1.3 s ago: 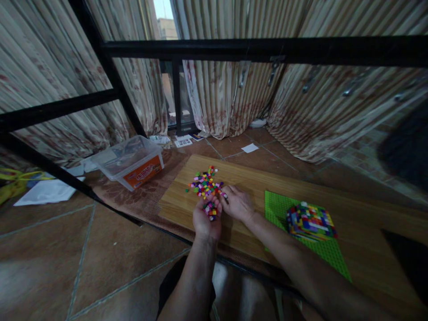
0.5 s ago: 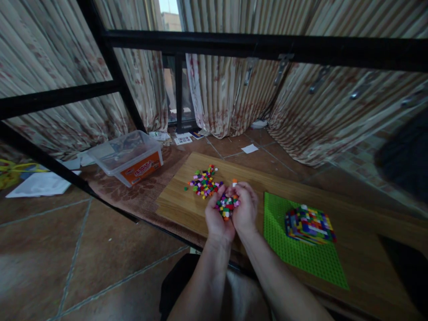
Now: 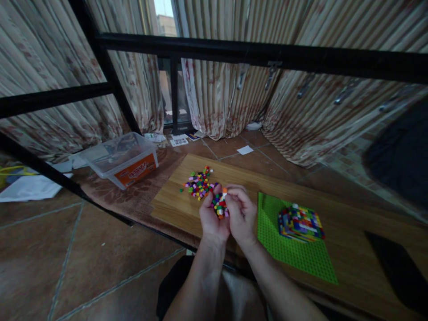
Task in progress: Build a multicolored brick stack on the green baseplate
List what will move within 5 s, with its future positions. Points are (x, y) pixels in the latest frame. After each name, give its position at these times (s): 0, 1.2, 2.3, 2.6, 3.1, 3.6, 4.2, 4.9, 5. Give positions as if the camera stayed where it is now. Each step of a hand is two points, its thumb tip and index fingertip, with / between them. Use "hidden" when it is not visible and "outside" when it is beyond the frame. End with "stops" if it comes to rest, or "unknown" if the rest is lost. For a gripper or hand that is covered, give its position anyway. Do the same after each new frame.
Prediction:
handful of small multicolored bricks: (220, 205) (250, 187) (270, 209) (271, 211) (276, 215) stops
small pink brick: hidden (366, 192) (303, 204) (301, 204) hidden hidden (302, 204) stops
left hand: (213, 193)/(219, 186) (245, 177)/(250, 168) (268, 196)/(277, 196) (271, 198)/(279, 200) (276, 201)/(284, 203) (278, 203)/(288, 205) stops
right hand: (228, 197)/(224, 199) (382, 194)/(363, 188) (307, 204)/(293, 201) (305, 204)/(292, 203) (301, 207)/(291, 208) (301, 205)/(288, 197) (304, 204)/(299, 204) stops

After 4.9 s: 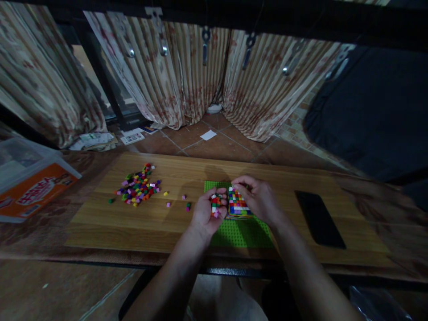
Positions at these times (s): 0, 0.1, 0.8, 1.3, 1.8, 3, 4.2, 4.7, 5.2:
handful of small multicolored bricks: (216, 205) (216, 205) (215, 205) (215, 205) (156, 192) (200, 208) (197, 199) stops
small pink brick: hidden hidden hidden hidden hidden hidden (254, 182) (238, 188) (236, 189)
left hand: (218, 190)/(223, 191) (218, 190)/(223, 191) (217, 190)/(221, 190) (216, 190)/(222, 191) (156, 180)/(157, 178) (202, 190)/(204, 194) (200, 186)/(204, 185) stops
right hand: (236, 185)/(231, 187) (237, 185)/(232, 186) (236, 188)/(235, 189) (234, 190)/(234, 189) (206, 203)/(199, 205) (206, 194)/(198, 193) (258, 179)/(258, 175) (244, 187)/(239, 178) (241, 188)/(237, 178)

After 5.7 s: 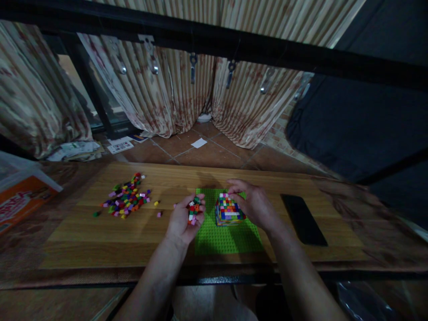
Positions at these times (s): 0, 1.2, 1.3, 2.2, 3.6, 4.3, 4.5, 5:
handful of small multicolored bricks: (195, 210) (204, 218) (205, 217) (205, 215) (199, 212) (198, 212) (198, 211) (199, 219)
left hand: (195, 197)/(201, 196) (208, 200)/(211, 207) (209, 200)/(211, 206) (210, 202)/(212, 205) (205, 199)/(212, 199) (202, 197)/(209, 196) (201, 197)/(207, 196) (205, 197)/(208, 197)
right hand: (231, 194)/(224, 184) (214, 206)/(208, 208) (215, 205)/(209, 207) (217, 201)/(213, 201) (233, 194)/(232, 195) (236, 191)/(233, 190) (206, 211)/(200, 207) (201, 212)/(193, 212)

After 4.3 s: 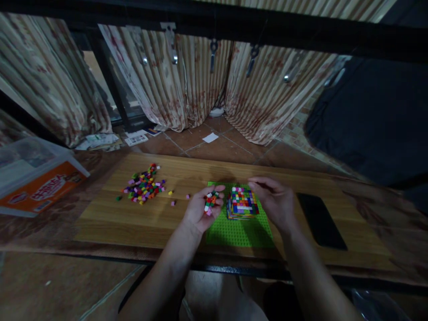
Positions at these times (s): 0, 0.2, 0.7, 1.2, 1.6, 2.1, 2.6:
small red brick: hidden hidden (211, 201) (239, 184) (257, 179) (249, 189) (249, 189)
right hand: (250, 184)/(247, 183) (220, 202)/(214, 198) (214, 203)/(207, 202) (243, 184)/(235, 178) (257, 180)/(256, 175) (254, 188)/(243, 189) (254, 189)/(244, 180)

